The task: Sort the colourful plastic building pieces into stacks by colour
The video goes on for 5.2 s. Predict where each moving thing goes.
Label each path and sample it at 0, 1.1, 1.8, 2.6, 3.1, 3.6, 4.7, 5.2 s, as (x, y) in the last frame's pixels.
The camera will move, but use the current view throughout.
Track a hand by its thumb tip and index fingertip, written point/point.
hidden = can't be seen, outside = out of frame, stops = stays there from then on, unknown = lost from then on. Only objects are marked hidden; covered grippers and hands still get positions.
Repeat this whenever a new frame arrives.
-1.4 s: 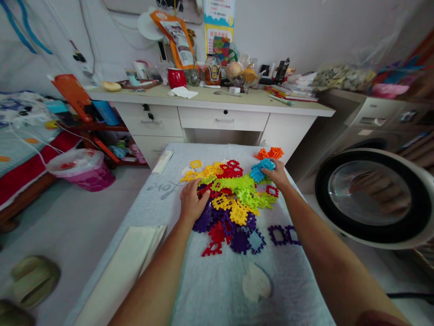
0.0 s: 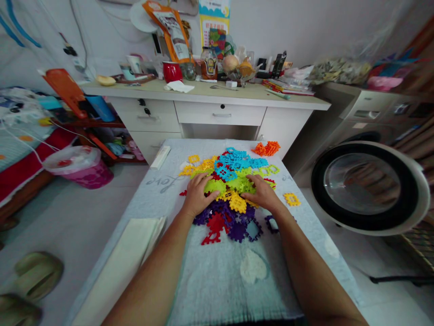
red square frame piece: (269, 183) hidden hidden (269, 183) (267, 183) (260, 182) stops
left hand: (217, 191)/(213, 178) (208, 184)/(205, 175) (204, 182)/(200, 175) stops
right hand: (243, 194)/(245, 178) (279, 170)/(277, 174) (267, 190)/(260, 192) (274, 188)/(269, 182) (270, 187)/(265, 183) (277, 185)/(270, 182) (278, 188)/(271, 189) (274, 157)/(281, 152)

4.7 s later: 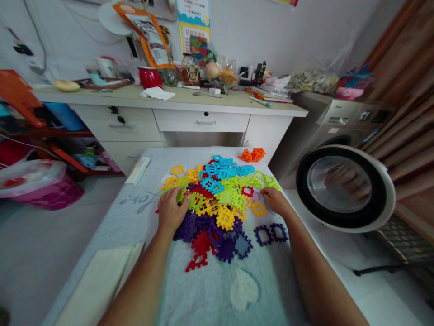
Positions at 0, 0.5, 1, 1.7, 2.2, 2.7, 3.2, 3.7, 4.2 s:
bunch of orange plastic pieces: (252, 155) (252, 155) (248, 157) (242, 160) (236, 161) (239, 167) (239, 167) (232, 169) (227, 169)
left hand: (187, 196)/(184, 190) (187, 197)/(184, 190) (187, 197)/(184, 190) (187, 197)/(184, 191) (189, 197)/(186, 191) (189, 197)/(186, 191) (189, 198)/(185, 191) (189, 197)/(186, 191) (183, 195)/(175, 188)
right hand: (266, 196)/(259, 197) (260, 163)/(266, 158) unknown

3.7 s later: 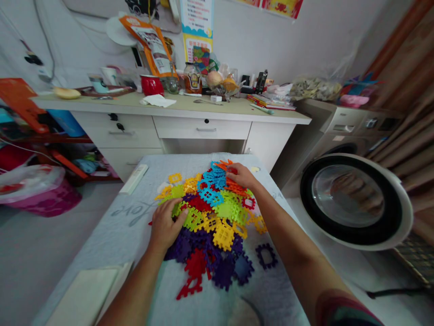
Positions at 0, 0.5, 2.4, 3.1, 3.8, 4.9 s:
left hand: (185, 210)/(182, 202) (179, 206)/(171, 199) (205, 196)/(197, 175) (207, 207)/(210, 178) (190, 291)/(177, 227) (204, 208)/(187, 184)
right hand: (226, 174)/(225, 170) (240, 172)/(242, 169) (212, 176)/(216, 165) (212, 200)/(206, 181) (249, 228)/(257, 207) (211, 198)/(209, 189)

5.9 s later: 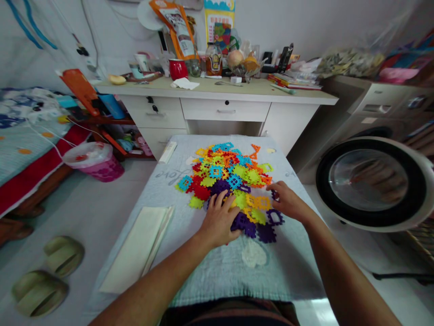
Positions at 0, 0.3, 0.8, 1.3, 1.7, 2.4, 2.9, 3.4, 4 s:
pile of colourful plastic building pieces: (229, 187) (226, 185) (227, 185) (225, 181) (225, 181) (227, 180) (227, 178) (223, 172) (222, 177)
left hand: (241, 232)/(240, 213) (232, 215)/(232, 204) (233, 235)/(230, 201) (227, 198)/(229, 187) (221, 167)/(206, 145) (216, 206)/(213, 172) (224, 200)/(223, 171) (222, 165)/(209, 150) (212, 201)/(201, 168)
right hand: (274, 201)/(264, 191) (245, 200)/(244, 177) (239, 218)/(241, 189) (232, 196)/(234, 176) (237, 164)/(241, 151) (239, 214)/(243, 184) (232, 193)/(233, 169) (224, 152)/(225, 141) (227, 152)/(232, 150)

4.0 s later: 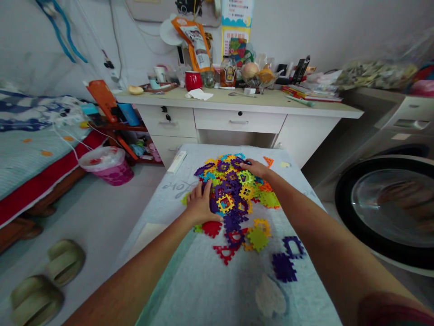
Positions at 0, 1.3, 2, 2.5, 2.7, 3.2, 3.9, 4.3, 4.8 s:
pile of colourful plastic building pieces: (232, 192) (231, 204) (234, 211) (237, 214) (238, 212) (235, 210) (233, 213) (235, 214) (237, 217)
left hand: (221, 219)/(210, 181) (211, 181)/(203, 166) (224, 178)/(219, 162) (211, 219)/(205, 188) (223, 243)/(211, 197) (228, 221)/(219, 184) (215, 230)/(208, 193) (215, 248)/(211, 207) (229, 203)/(225, 179)
right hand: (239, 165)/(243, 163) (228, 158)/(233, 154) (229, 177)/(223, 164) (267, 196)/(268, 180) (254, 204)/(258, 182) (236, 211)/(234, 180) (246, 166)/(247, 171) (237, 173)/(241, 168) (234, 184)/(232, 172)

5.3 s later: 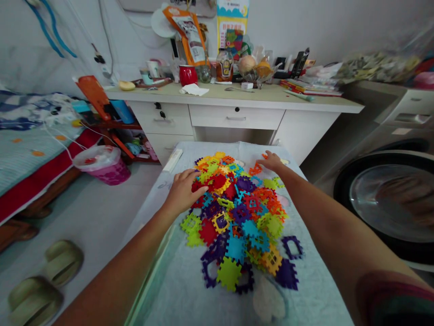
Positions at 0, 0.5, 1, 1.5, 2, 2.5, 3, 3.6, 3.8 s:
pile of colourful plastic building pieces: (235, 216) (235, 215) (235, 220) (234, 212) (234, 208) (235, 210) (232, 207) (226, 195) (224, 191)
left hand: (207, 187)/(202, 176) (215, 194)/(205, 174) (218, 211)/(217, 191) (225, 280)/(220, 219) (234, 230)/(222, 194) (216, 203)/(208, 182) (224, 269)/(215, 213) (231, 228)/(225, 198) (227, 211)/(221, 184)
right hand: (257, 161)/(266, 152) (245, 175)/(244, 173) (236, 189)/(228, 180) (260, 189)/(262, 184) (245, 188)/(245, 178) (241, 181)/(243, 164) (265, 270)/(269, 218) (241, 223)/(247, 194) (234, 203)/(237, 183)

